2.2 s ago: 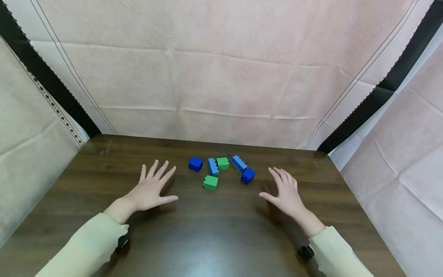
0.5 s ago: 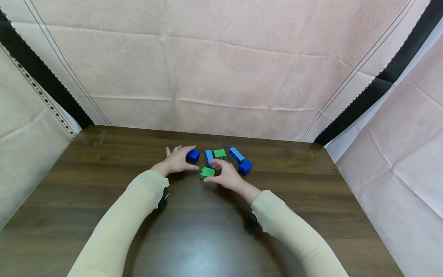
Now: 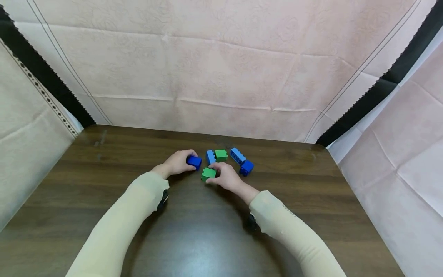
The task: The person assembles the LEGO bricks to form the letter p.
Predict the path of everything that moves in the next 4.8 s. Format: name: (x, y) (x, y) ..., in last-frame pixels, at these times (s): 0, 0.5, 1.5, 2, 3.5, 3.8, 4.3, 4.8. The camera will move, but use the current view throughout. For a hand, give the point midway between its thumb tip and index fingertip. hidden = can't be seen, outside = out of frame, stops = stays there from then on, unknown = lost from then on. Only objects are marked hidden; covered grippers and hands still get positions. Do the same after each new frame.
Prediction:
dark blue square brick: (195, 162) (194, 165) (196, 170) (195, 172) (200, 184) (204, 184) (205, 185) (211, 185)
green square brick: (208, 174) (209, 175) (216, 174) (216, 177) (222, 174) (223, 172) (224, 173) (218, 170)
left hand: (195, 162) (195, 166) (197, 172) (196, 175) (201, 186) (206, 187) (204, 186) (209, 184)
right hand: (205, 174) (206, 176) (215, 174) (214, 177) (221, 174) (222, 173) (222, 173) (216, 171)

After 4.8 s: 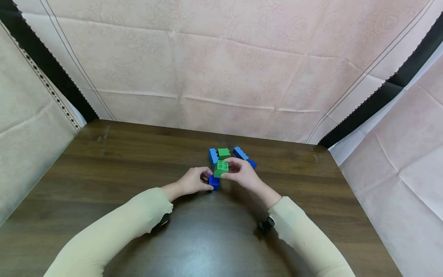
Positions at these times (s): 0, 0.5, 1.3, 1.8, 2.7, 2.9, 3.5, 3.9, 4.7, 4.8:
green square brick: (221, 168) (219, 172) (216, 175) stops
right hand: (220, 169) (216, 172) (215, 175) (214, 171) (212, 173) (212, 174) (212, 175) (212, 174) (221, 158) (219, 159)

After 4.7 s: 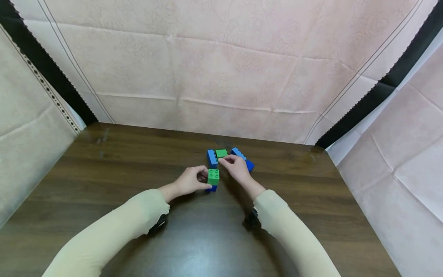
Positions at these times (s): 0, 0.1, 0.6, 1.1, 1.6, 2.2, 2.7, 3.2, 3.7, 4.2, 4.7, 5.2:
light blue long brick: (212, 158) (212, 158) (211, 157) (211, 160) (213, 163) (223, 166) (224, 164) (226, 162) (225, 163) (218, 169) stops
right hand: (219, 159) (217, 160) (212, 162) (213, 165) (216, 167) (221, 167) (221, 165) (223, 163) (222, 163) (214, 169) stops

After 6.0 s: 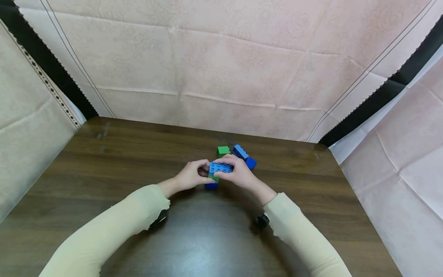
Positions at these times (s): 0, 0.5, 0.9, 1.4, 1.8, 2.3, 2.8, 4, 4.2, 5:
right hand: (212, 168) (213, 168) (211, 168) (211, 169) (214, 170) (217, 171) (220, 171) (227, 167) (237, 159) (247, 165)

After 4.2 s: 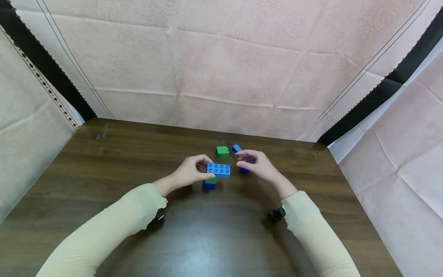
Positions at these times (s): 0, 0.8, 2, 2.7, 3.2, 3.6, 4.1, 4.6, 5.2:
dark blue square brick: (246, 167) (247, 165) (247, 167) (244, 161) (241, 157) (238, 154) (233, 153) (225, 155) (217, 159)
right hand: (235, 159) (246, 164) (245, 168) (242, 162) (239, 157) (236, 154) (231, 153) (222, 155) (214, 160)

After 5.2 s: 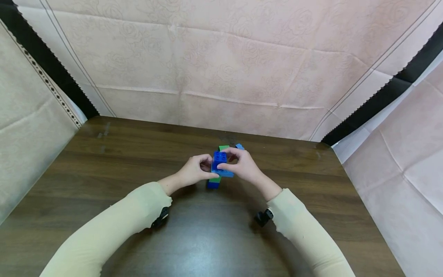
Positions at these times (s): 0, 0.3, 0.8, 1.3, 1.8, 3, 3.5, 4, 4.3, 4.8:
right hand: (217, 160) (216, 161) (216, 163) (216, 161) (216, 160) (216, 160) (229, 145) (227, 146) (225, 146) (221, 151)

